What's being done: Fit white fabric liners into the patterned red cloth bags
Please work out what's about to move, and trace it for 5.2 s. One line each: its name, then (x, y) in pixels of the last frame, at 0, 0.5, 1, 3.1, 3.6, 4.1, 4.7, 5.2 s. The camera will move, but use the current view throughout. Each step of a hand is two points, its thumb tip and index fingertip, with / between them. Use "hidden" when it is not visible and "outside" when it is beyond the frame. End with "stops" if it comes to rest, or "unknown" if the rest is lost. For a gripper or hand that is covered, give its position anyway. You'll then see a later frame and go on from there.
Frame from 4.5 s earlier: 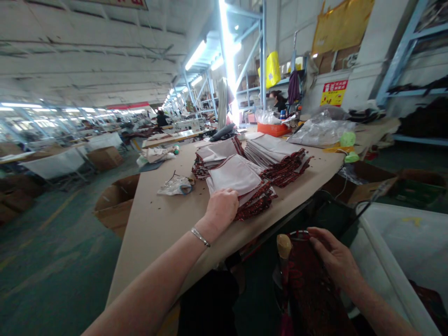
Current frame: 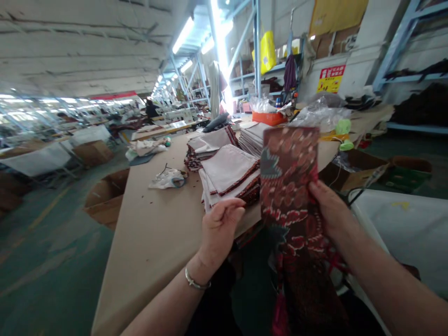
red patterned cloth bag with white lining: (291, 191) (312, 262) (305, 278) hidden hidden hidden hidden hidden
red patterned cloth bag with white lining: (230, 168) (230, 168) (228, 167) hidden hidden (288, 249) (275, 254) (287, 216)
left hand: (242, 208)/(242, 203) (229, 189)/(231, 190) (223, 187)/(226, 193) unknown
right hand: (304, 187)/(293, 183) (311, 252)/(313, 244) (270, 207)/(264, 206) unknown

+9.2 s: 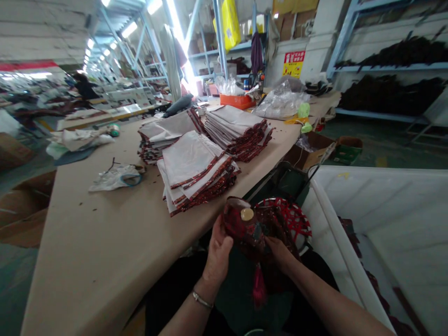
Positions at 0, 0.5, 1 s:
red patterned cloth bag with white lining: (245, 229) (245, 207) (288, 232)
left hand: (234, 232)/(227, 213) (230, 226)/(234, 221) (172, 190)/(178, 182)
right hand: (262, 235)/(258, 241) (252, 222)/(243, 213) (282, 219)/(282, 219)

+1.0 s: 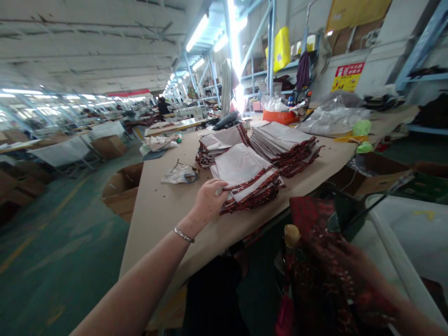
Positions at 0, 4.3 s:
red patterned cloth bag with white lining: (242, 166) (365, 269)
left hand: (224, 190)/(229, 185) (240, 190)/(241, 187)
right hand: (328, 245)/(327, 245) (333, 223)/(327, 224)

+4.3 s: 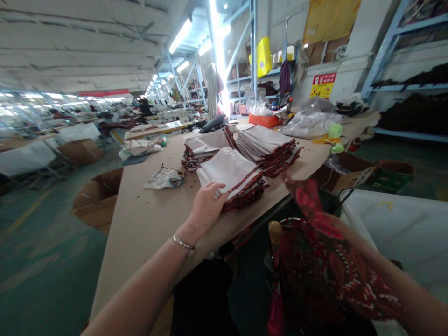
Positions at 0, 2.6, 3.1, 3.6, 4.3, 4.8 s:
red patterned cloth bag with white lining: (339, 257) (352, 260) hidden hidden hidden hidden
red patterned cloth bag with white lining: (230, 171) (310, 276) (281, 234) (279, 251) (272, 224) (268, 226)
right hand: (312, 218)/(307, 220) (331, 266)/(284, 277) unknown

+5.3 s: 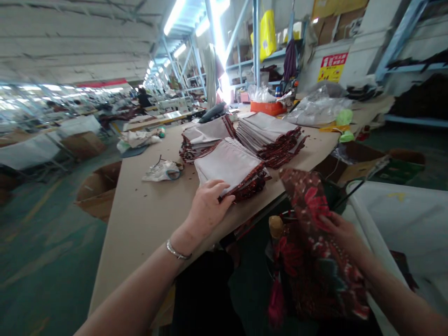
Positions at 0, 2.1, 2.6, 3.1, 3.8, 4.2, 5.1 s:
red patterned cloth bag with white lining: (227, 166) hidden hidden (279, 226) (262, 239) (281, 202) (302, 264)

